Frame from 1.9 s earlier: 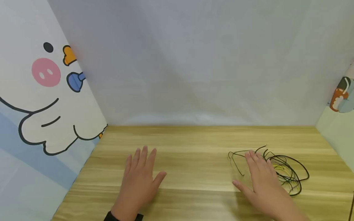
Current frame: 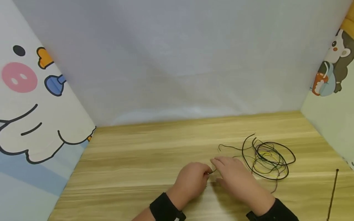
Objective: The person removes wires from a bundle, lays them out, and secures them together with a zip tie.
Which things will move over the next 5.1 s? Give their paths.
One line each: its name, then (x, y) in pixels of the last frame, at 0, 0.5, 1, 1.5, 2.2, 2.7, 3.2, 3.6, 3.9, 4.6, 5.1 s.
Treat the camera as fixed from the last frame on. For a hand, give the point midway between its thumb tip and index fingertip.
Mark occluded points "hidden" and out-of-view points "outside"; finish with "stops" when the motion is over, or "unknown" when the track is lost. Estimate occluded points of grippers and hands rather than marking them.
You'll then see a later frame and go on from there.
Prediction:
thin green wire: (213, 171) (201, 181) (184, 183) (176, 184) (183, 184) (181, 185) (181, 184) (182, 184) (183, 176) (186, 181) (186, 181)
thick black wire: (249, 166) (249, 166) (249, 166) (249, 166) (249, 166) (249, 166) (249, 166) (249, 166) (249, 166) (244, 162) (247, 156)
left hand: (206, 170) (181, 180) (148, 183) (134, 186) (146, 184) (126, 186) (116, 185) (116, 184) (119, 184) (123, 179) (126, 181)
right hand: (210, 167) (210, 181) (213, 182) (212, 184) (213, 184) (225, 182) (237, 178) (240, 179) (238, 177) (246, 169) (249, 163)

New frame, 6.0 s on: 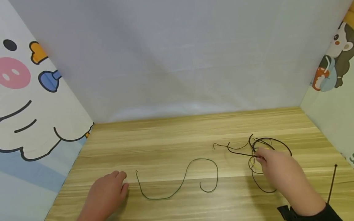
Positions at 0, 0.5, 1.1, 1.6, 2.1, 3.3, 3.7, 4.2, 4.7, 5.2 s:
thick black wire: (246, 155) (243, 173) (236, 179) (242, 180) (227, 188) (191, 178) (183, 180) (182, 174) stops
left hand: (128, 178) (165, 168) (189, 169) (212, 175) (204, 180) (139, 179) (130, 183) (135, 182) (156, 176) (205, 174)
right hand: (249, 156) (246, 170) (241, 171) (243, 172) (225, 186) (237, 174) (231, 175) (231, 178) (236, 174) (238, 173)

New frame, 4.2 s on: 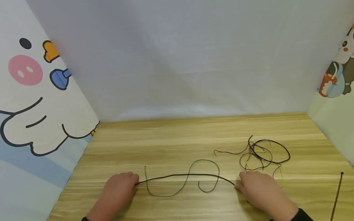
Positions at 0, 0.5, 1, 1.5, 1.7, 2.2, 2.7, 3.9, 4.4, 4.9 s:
thin purple wire: (237, 154) (237, 154) (237, 154) (237, 154) (238, 153) (228, 154) (229, 153) (230, 155) (213, 179) (196, 179)
thin yellow wire: (250, 156) (250, 156) (250, 156) (250, 156) (250, 156) (239, 160) (246, 204) stops
coiled thick black wire: (271, 151) (271, 151) (271, 151) (271, 151) (271, 151) (264, 155) (266, 152) (266, 152) (266, 152) (271, 158)
left hand: (138, 181) (160, 175) (208, 176) (216, 180) (217, 181) (221, 179) (225, 176) (215, 175) (188, 178) (156, 180)
right hand: (233, 181) (239, 177) (241, 177) (244, 180) (240, 179) (230, 183) (231, 177) (227, 186) (225, 181) (232, 181)

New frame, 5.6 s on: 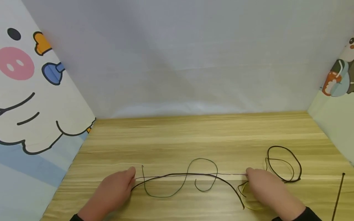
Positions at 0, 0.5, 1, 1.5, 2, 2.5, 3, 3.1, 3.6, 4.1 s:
thin purple wire: (191, 176) (190, 178) (191, 184) (195, 191) (196, 191) (200, 197) stops
thin yellow wire: (249, 206) (249, 206) (249, 206) (249, 206) (249, 206) (249, 206) (249, 206) (249, 206) (245, 212) (243, 213)
left hand: (134, 177) (128, 181) (131, 183) (130, 185) (135, 183) (131, 184) (166, 173) (180, 173) (234, 182) (231, 185)
right hand: (242, 176) (250, 174) (247, 179) (243, 177) (240, 176) (242, 180) (243, 176) stops

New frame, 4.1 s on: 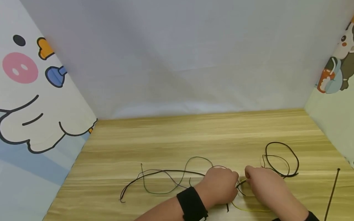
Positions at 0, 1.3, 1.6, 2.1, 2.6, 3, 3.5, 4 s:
thin yellow wire: (239, 208) (233, 183) (232, 184) (213, 182) (192, 180) (180, 176) stops
thin dark brown wire: (279, 157) (279, 157) (279, 157) (279, 157) (263, 170) (277, 165) stops
coiled thick black wire: (282, 159) (282, 159) (282, 159) (282, 159) (271, 171) (283, 165) stops
left hand: (228, 182) (228, 180) (224, 177) (189, 179) (152, 175) (142, 174) (151, 176) (154, 176)
right hand: (241, 175) (228, 172) (227, 178) (224, 182) (226, 184) (238, 177) (203, 190) (194, 205)

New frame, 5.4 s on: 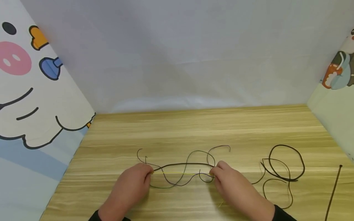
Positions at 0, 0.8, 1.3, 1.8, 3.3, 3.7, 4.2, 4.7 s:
thin dark brown wire: (280, 161) (280, 161) (278, 160) (279, 160) (254, 181) (204, 184) (195, 176) (188, 174)
coiled thick black wire: (287, 162) (287, 162) (287, 162) (287, 162) (265, 175) (263, 176) (267, 187) (264, 190)
left hand: (150, 170) (143, 173) (144, 170) (149, 171) (194, 184) (188, 180) (155, 173) (133, 170)
right hand: (208, 172) (220, 176) (245, 172) (244, 182) (212, 185) (213, 184) (229, 178) (238, 177)

